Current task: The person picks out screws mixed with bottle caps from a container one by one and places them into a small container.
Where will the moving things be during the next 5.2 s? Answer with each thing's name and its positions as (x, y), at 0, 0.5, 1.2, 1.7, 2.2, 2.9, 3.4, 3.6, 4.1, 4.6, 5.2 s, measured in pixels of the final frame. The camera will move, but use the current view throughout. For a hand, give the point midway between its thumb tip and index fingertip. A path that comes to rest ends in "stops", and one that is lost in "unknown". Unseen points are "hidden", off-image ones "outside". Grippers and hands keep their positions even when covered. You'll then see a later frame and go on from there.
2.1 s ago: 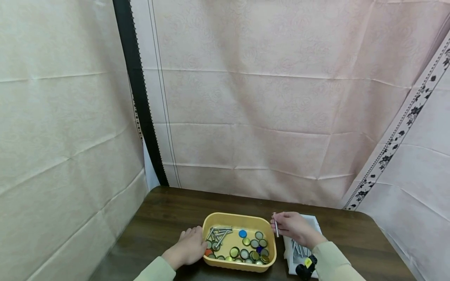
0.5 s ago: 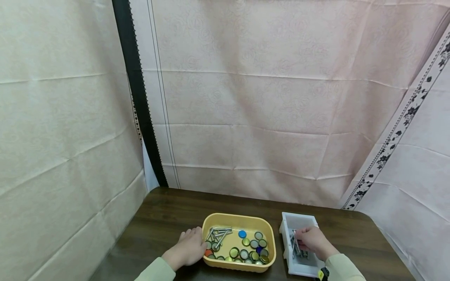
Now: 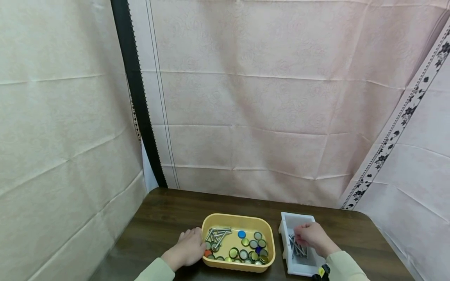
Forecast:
long silver screw: (221, 240) (221, 240) (221, 240) (221, 240) (220, 240) (224, 242) (233, 239) (238, 234) (252, 228) (264, 223) (286, 222)
right hand: (294, 233) (272, 217) (228, 228) (220, 235) (220, 238) (224, 237) (232, 233) (237, 230) (249, 225) (261, 221) (285, 218)

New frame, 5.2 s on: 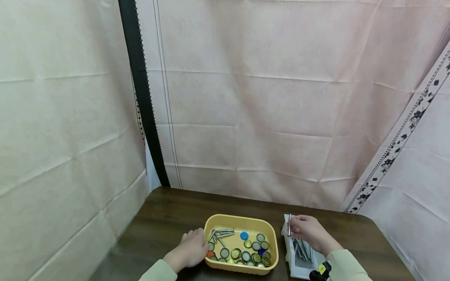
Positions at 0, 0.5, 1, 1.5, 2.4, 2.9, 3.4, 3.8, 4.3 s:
long silver screw: (289, 225) (299, 232) (298, 235) (299, 238) hidden hidden hidden hidden hidden
right hand: (288, 221) (297, 229) (296, 234) (297, 237) (295, 237) (295, 227) (262, 220) (232, 227) (229, 233)

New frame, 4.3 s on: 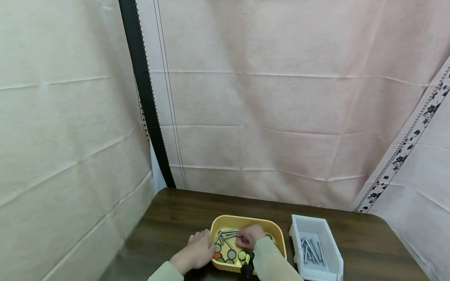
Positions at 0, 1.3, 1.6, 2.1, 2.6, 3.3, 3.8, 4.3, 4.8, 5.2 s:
long silver screw: (231, 237) (232, 241) (233, 242) (235, 241) (242, 240) (259, 232) (275, 227) (291, 226) (306, 232) (309, 237)
right hand: (236, 234) (234, 236) (234, 237) (237, 235) (243, 233) (258, 226) (273, 222) (291, 220) (305, 225) (307, 232)

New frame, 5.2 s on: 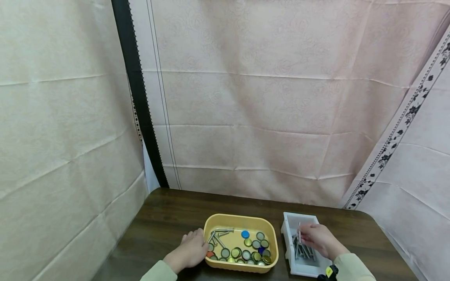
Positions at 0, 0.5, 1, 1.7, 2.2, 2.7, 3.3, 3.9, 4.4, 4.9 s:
right hand: (298, 229) (296, 232) (296, 230) (279, 213) (247, 217) (221, 234) (220, 243) (222, 242) stops

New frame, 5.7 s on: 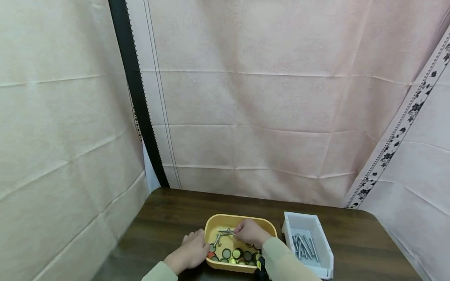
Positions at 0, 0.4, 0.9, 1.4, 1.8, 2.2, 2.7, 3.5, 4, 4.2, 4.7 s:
long silver screw: (229, 232) (238, 230) (243, 230) (244, 233) (243, 233) (246, 232) (265, 223) (297, 224) (300, 231) (300, 232) hidden
right hand: (233, 237) (240, 237) (243, 238) (243, 239) (240, 237) (243, 234) (261, 223) (293, 226) (298, 232) stops

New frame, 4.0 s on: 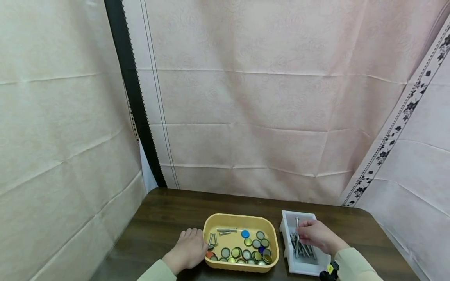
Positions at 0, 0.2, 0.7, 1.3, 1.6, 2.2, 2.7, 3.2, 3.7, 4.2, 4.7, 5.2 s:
long silver screw: (226, 230) (226, 230) (226, 230) (226, 230) (226, 230) (226, 230) (226, 230) (225, 230) (225, 231) (226, 230) (236, 235) (246, 232)
right hand: (295, 231) (296, 232) (296, 231) (279, 217) (255, 219) (229, 229) (229, 229) (228, 231) (227, 230) (231, 226) (237, 226) (244, 222)

